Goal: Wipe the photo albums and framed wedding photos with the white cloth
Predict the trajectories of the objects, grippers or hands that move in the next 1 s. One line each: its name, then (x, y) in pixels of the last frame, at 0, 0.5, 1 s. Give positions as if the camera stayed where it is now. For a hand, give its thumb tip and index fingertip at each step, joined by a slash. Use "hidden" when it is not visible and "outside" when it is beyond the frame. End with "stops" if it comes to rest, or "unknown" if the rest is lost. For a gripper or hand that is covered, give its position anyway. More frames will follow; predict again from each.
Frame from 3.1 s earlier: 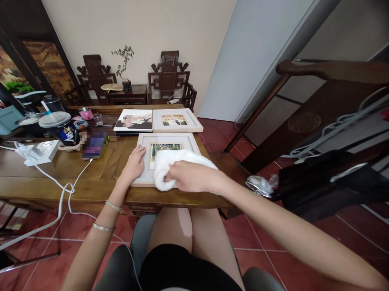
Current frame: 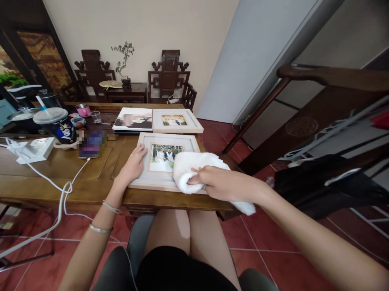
white cloth: (201, 172) (188, 140) (189, 166)
right hand: (208, 186)/(189, 190) (185, 154)/(172, 149) (189, 178)/(170, 177)

